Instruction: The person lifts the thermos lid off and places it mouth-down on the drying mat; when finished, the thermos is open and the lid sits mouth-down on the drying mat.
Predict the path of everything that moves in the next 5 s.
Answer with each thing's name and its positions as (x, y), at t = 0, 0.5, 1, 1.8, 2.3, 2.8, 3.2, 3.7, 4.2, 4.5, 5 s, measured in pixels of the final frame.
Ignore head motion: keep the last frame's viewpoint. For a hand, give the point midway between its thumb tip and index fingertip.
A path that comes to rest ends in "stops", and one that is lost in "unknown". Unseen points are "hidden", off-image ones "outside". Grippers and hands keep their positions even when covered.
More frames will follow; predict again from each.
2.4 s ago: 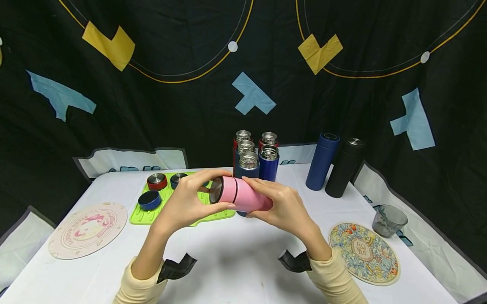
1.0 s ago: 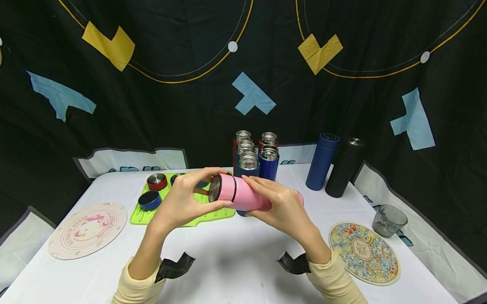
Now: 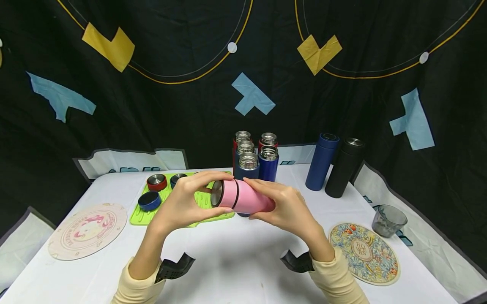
pink thermos body: (263, 199) (265, 198) (261, 198) (261, 198) (263, 196) (266, 191) (262, 188) (268, 183) (271, 184) (275, 186) (275, 189)
pink thermos lid: (224, 194) (223, 193) (226, 194) (226, 195) (225, 189) (217, 180) (213, 180) (202, 183) (191, 190) (182, 192) (173, 195)
left hand: (225, 194) (225, 190) (224, 195) (224, 197) (222, 188) (214, 178) (211, 179) (200, 183) (189, 189) (181, 190) (172, 193)
right hand: (242, 199) (242, 198) (244, 198) (244, 198) (245, 196) (249, 190) (252, 188) (259, 182) (264, 181) (269, 180) (271, 180)

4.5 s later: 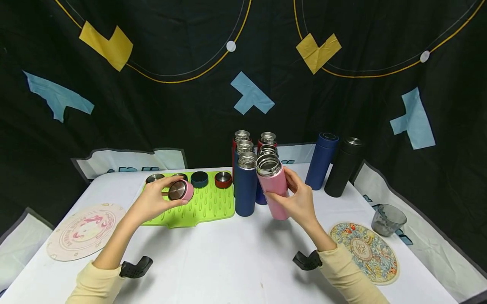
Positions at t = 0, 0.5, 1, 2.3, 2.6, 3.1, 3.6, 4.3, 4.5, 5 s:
left hand: (180, 190) (171, 193) (172, 194) (175, 194) (175, 193) (171, 197) (171, 213) (172, 223) stops
right hand: (268, 180) (271, 180) (270, 180) (266, 180) (268, 182) (283, 185) (309, 179) (340, 165) stops

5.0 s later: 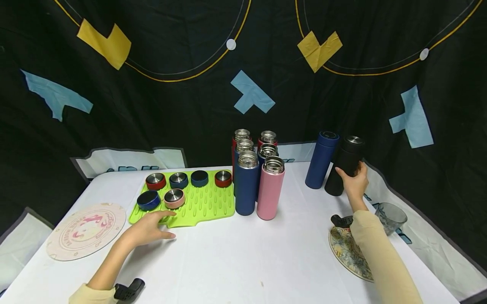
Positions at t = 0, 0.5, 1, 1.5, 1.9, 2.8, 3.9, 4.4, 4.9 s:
black thermos body: (343, 171) (343, 170) (345, 173) (343, 176) (336, 182) (305, 215) (263, 228) (262, 225) (261, 218)
black thermos lid: (355, 144) (355, 143) (357, 144) (359, 147) (352, 152) (311, 180) (241, 205) (231, 207) (227, 202)
left hand: (172, 224) (172, 225) (172, 224) (176, 218) (190, 210) (212, 205) (239, 206) (233, 210) (228, 206)
right hand: (340, 164) (338, 165) (341, 166) (340, 169) (333, 176) (301, 206) (254, 221) (249, 219) (246, 213)

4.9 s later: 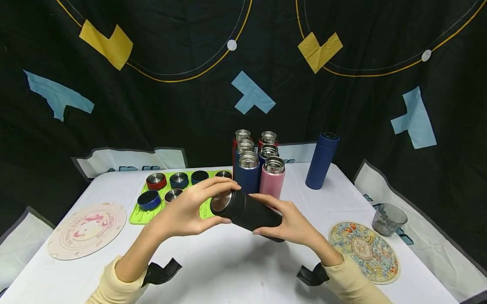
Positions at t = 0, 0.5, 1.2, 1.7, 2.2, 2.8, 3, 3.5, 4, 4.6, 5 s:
black thermos body: (261, 218) (262, 205) (263, 200) (267, 199) (270, 197) (265, 201) (269, 199) (264, 201) (264, 201) (270, 195) (264, 205)
black thermos lid: (227, 202) (222, 195) (223, 196) (222, 193) (223, 192) (223, 198) (223, 195) (223, 197) (223, 199) (220, 191) (223, 201)
left hand: (228, 206) (221, 198) (222, 198) (221, 194) (223, 191) (224, 200) (223, 196) (224, 198) (224, 201) (222, 189) (225, 203)
right hand: (247, 213) (246, 204) (247, 200) (248, 198) (250, 197) (250, 201) (250, 199) (250, 200) (249, 202) (248, 196) (249, 204)

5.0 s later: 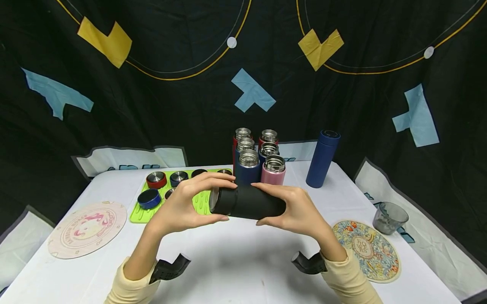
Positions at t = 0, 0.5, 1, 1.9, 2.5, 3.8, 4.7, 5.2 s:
black thermos body: (264, 203) (269, 200) (265, 201) (270, 197) (266, 198) (270, 197) (267, 198) (274, 194)
black thermos lid: (223, 200) (221, 195) (223, 199) (222, 194) (224, 194) (224, 193) (224, 195) (222, 189)
left hand: (225, 202) (223, 194) (223, 201) (222, 192) (222, 194) (222, 193) (222, 196) (221, 188)
right hand: (249, 203) (248, 200) (251, 202) (250, 198) (252, 199) (252, 197) (252, 199) (252, 194)

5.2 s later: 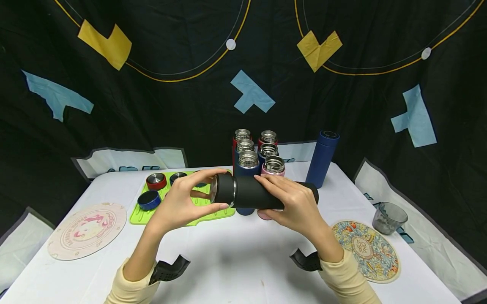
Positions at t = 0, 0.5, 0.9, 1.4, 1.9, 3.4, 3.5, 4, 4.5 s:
black thermos body: (273, 194) (267, 198) (270, 195) (267, 193) (279, 181) (304, 167) (302, 167) (297, 163) (291, 161)
black thermos lid: (221, 190) (224, 195) (223, 192) (218, 185) (212, 184) (201, 193) stops
left hand: (220, 188) (221, 196) (219, 191) (214, 185) (209, 184) (200, 191) stops
right hand: (252, 194) (252, 198) (252, 194) (257, 192) (273, 184) (299, 161) (298, 160) (293, 157) (288, 155)

